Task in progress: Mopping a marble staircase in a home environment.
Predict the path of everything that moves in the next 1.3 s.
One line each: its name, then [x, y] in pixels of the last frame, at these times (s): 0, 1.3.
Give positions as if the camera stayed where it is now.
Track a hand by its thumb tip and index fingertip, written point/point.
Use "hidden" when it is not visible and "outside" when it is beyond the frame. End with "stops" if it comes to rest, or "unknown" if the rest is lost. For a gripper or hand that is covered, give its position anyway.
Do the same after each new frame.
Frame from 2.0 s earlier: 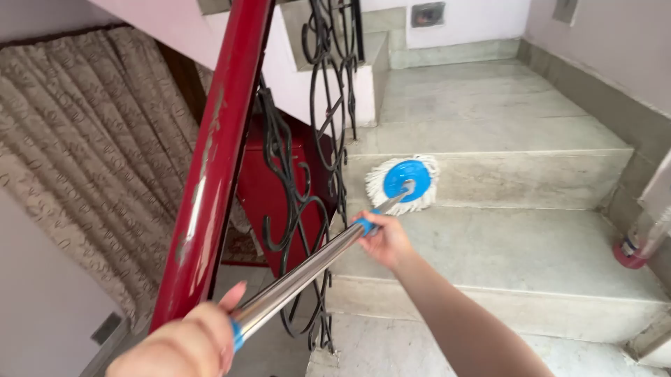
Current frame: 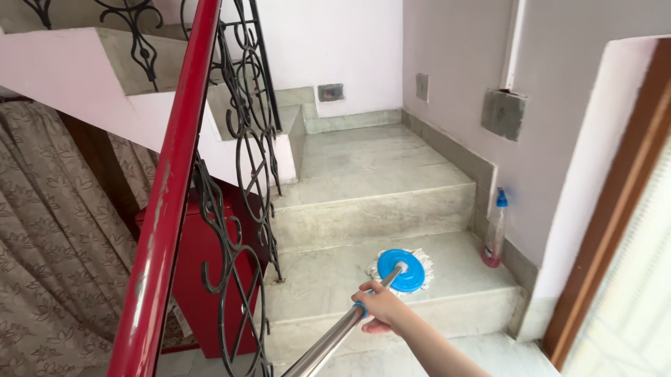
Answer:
blue spin mop with steel handle: [363, 306] outside
right hand: [355, 300]/[361, 290] outside

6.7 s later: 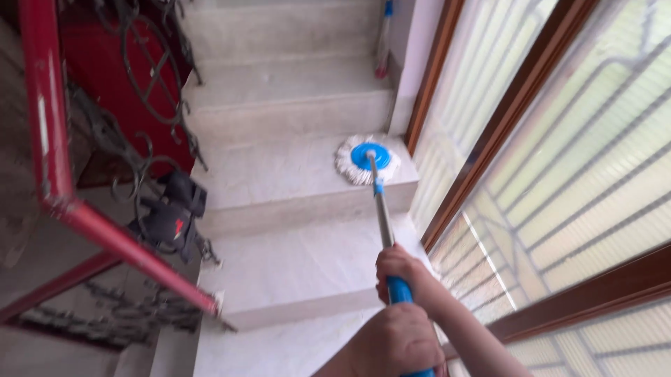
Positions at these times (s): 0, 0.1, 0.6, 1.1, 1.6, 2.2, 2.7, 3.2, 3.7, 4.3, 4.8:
blue spin mop with steel handle: [379, 188] [370, 193] [286, 197] [200, 196] [230, 198] [251, 180] [272, 190] [384, 186] [360, 185] [208, 203] [206, 192]
right hand: [379, 290]/[386, 287] [368, 291]/[378, 289] [281, 300]/[298, 292] [219, 300]/[229, 291] [249, 284]/[220, 260] [246, 232]/[246, 239] [270, 244]/[272, 252] [386, 245]/[389, 254] [360, 243]/[361, 250] [213, 269]/[220, 272] [209, 255]/[215, 257]

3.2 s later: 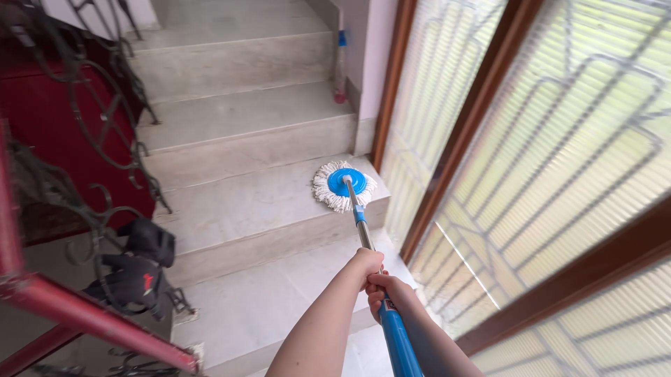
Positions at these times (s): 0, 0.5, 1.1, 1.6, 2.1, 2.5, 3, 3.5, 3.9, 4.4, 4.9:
blue spin mop with steel handle: [359, 215] [335, 217] [175, 257] [172, 244] [159, 223] [159, 222] [221, 256] [246, 257] [234, 214] [253, 226] [320, 255]
left hand: [379, 258]/[382, 265] [354, 257]/[357, 261] [218, 294]/[223, 298] [212, 283]/[216, 289] [194, 261]/[198, 267] [195, 262]/[198, 268] [256, 292]/[262, 296] [279, 294]/[284, 298] [265, 252]/[268, 256] [283, 264]/[287, 268] [346, 293]/[351, 298]
right hand: [369, 277]/[373, 285] [343, 278]/[344, 285] [188, 332]/[196, 334] [181, 315]/[189, 317] [156, 287]/[164, 289] [159, 288]/[165, 291] [237, 326]/[245, 329] [265, 326]/[274, 330] [245, 269]/[250, 274] [267, 286]/[273, 291] [344, 324]/[352, 333]

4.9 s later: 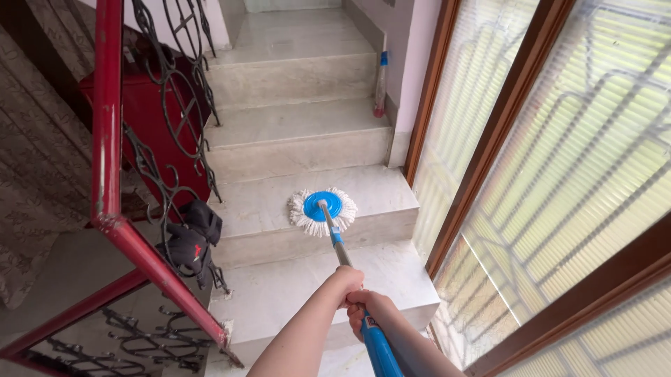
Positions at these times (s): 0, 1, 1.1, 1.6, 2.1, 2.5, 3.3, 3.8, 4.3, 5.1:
blue spin mop with steel handle: [337, 237] [397, 189] [409, 193] [401, 210] [288, 224] [303, 213] [394, 204] [264, 226] [287, 218] [406, 198]
left hand: [358, 278]/[363, 283] [410, 232]/[404, 231] [422, 238]/[416, 237] [411, 255]/[415, 260] [307, 263]/[313, 267] [327, 252]/[329, 256] [409, 247]/[409, 253] [287, 266]/[292, 269] [312, 256]/[315, 259] [417, 242]/[419, 247]
right hand: [349, 295]/[355, 304] [404, 230]/[406, 237] [416, 236]/[417, 242] [403, 263]/[407, 268] [297, 279]/[304, 285] [317, 262]/[321, 266] [394, 253]/[397, 259] [271, 284]/[278, 288] [300, 268]/[308, 273] [406, 249]/[410, 253]

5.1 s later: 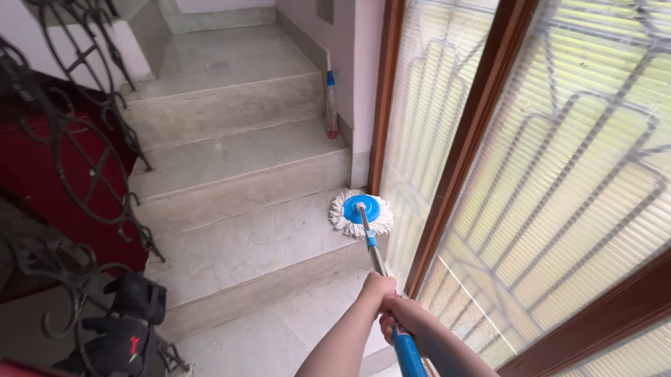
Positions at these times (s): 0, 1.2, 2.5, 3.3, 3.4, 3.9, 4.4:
blue spin mop with steel handle: [371, 240] [227, 262] [222, 218] [299, 216] [289, 219] [234, 230] [366, 206]
left hand: [390, 284]/[393, 289] [279, 277]/[285, 278] [270, 214]/[284, 218] [345, 222]/[354, 229] [333, 226]/[345, 232] [285, 234]/[294, 241] [410, 222]/[421, 231]
right hand: [380, 305]/[385, 310] [284, 314]/[296, 318] [305, 229]/[310, 218] [393, 247]/[388, 233] [383, 252]/[377, 236] [316, 263]/[318, 244] [452, 257]/[445, 240]

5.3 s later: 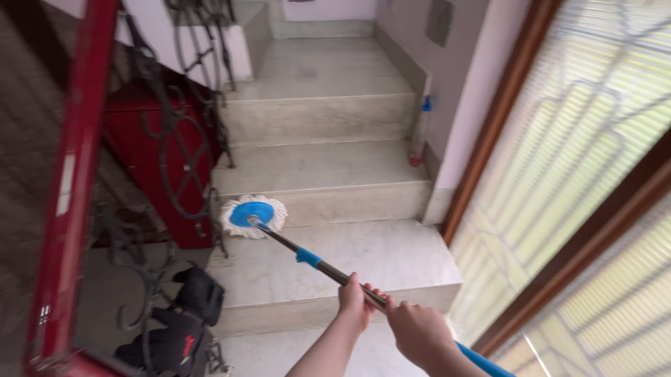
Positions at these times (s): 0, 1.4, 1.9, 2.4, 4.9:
blue spin mop with steel handle: [308, 258] [452, 269] [366, 272] [406, 226] [389, 334]
left hand: [355, 273]/[362, 284] [517, 321]/[516, 328] [429, 319]/[433, 327] [455, 287]/[438, 284] outside
right hand: [405, 324]/[395, 297] [534, 357]/[527, 346] [445, 333]/[444, 336] [469, 351]/[472, 346] outside

